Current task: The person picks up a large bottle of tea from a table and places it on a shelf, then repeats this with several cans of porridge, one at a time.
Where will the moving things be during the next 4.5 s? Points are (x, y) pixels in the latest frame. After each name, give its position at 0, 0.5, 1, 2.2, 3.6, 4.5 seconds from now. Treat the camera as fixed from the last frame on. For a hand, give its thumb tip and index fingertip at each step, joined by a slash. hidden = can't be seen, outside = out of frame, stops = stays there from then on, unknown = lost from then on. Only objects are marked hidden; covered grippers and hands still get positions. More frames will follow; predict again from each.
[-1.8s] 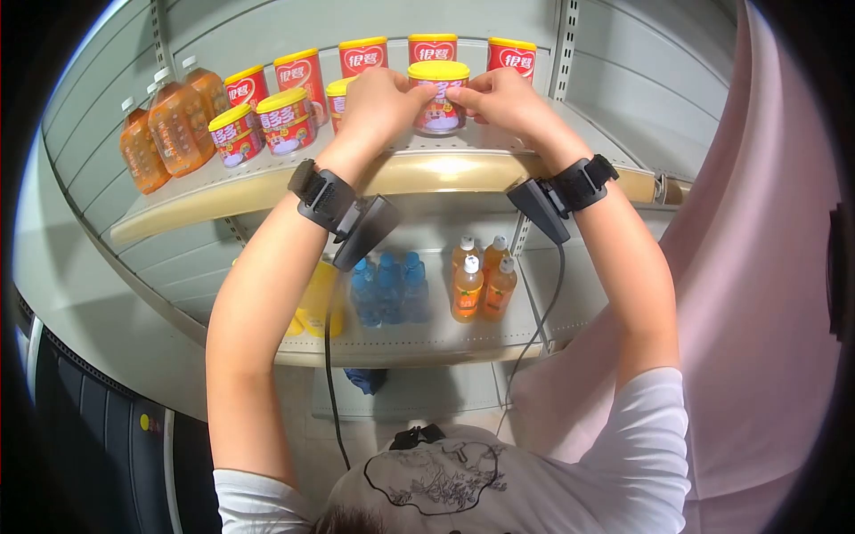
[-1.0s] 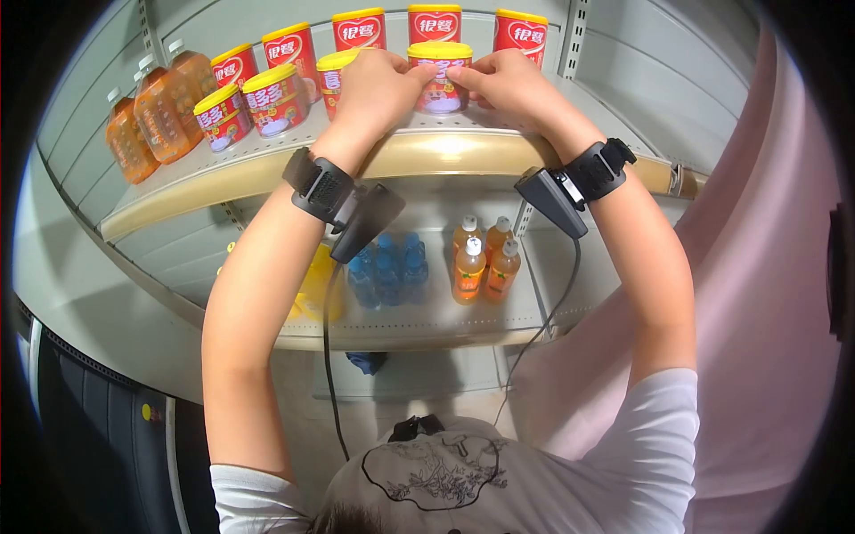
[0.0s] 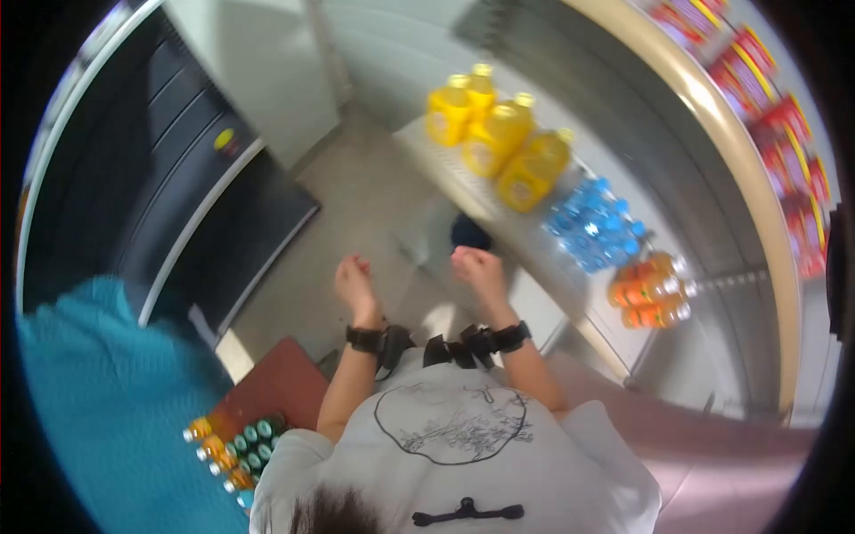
short porridge can with yellow lid: (227, 142) (227, 142) (227, 142) (220, 138) (335, 179) (821, 352)
left hand: (348, 257)/(360, 255) (236, 249)/(247, 246) (227, 216)/(233, 217) (219, 147)/(215, 146) (317, 202)/(315, 178) (816, 354)/(819, 324)
right hand: (462, 254)/(455, 253) (302, 212)/(304, 217) (264, 178)/(271, 182) (223, 143)/(224, 134) (333, 202)/(349, 184) (814, 377)/(819, 358)

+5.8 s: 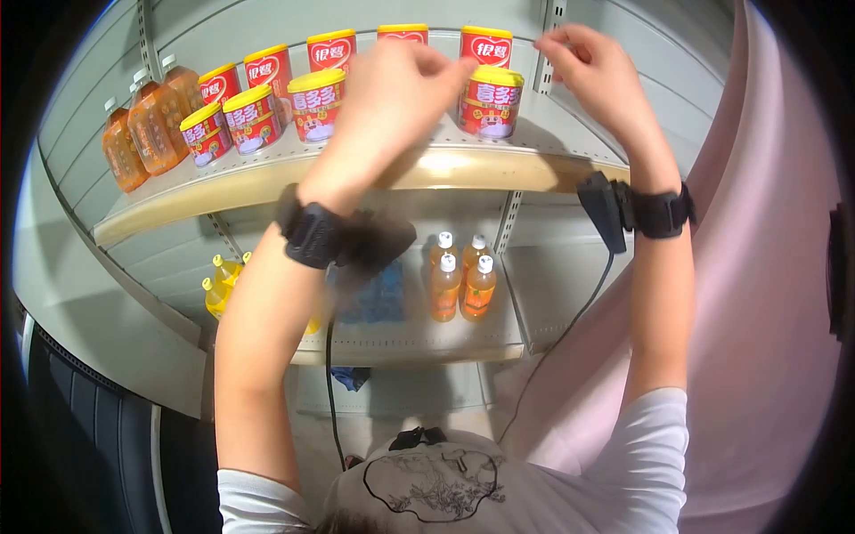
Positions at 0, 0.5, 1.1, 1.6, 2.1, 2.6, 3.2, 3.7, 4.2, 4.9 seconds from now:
left hand: (470, 66)/(448, 78) (178, 52)/(192, 63) (91, 171)/(105, 176) (85, 197)/(97, 206) (87, 224)/(99, 237) (117, 208)/(131, 227) (218, 174)/(232, 196) (282, 209)/(297, 227) (225, 225)/(241, 238) (70, 281)/(80, 279)
right hand: (546, 46)/(544, 44) (398, 35)/(414, 34) (234, 62)/(265, 56) (171, 106)/(195, 96) (188, 49)/(225, 36) (282, 19)/(325, 21) (438, 8)/(471, 12) (493, 110)/(523, 78) (497, 99)/(521, 69) (124, 148)/(124, 124)

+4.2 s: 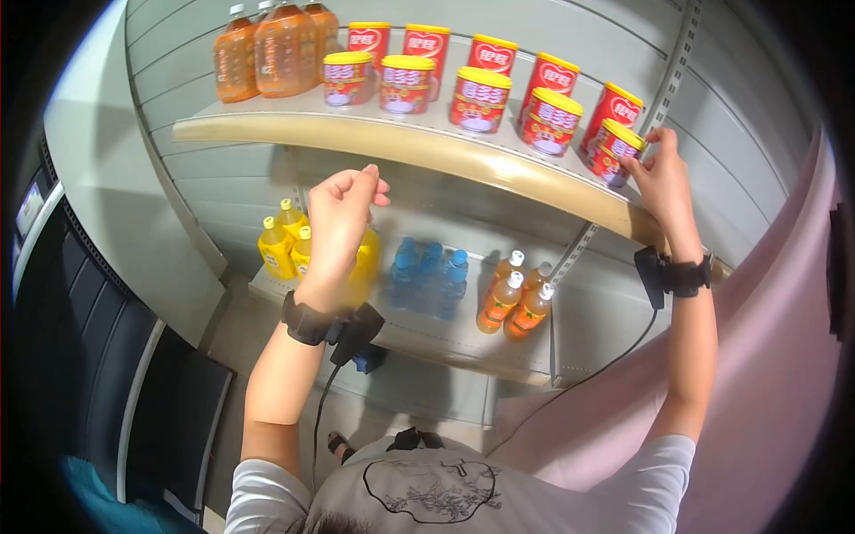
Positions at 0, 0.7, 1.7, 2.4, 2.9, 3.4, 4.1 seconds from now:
left hand: (373, 169)/(383, 188) (140, 158)/(152, 161) (106, 265)/(113, 268) (196, 483)/(198, 478) outside outside outside
right hand: (629, 159)/(652, 142) (278, 47)/(282, 25) (139, 211)/(146, 203) (199, 413)/(205, 415) (199, 525)/(204, 524) outside outside

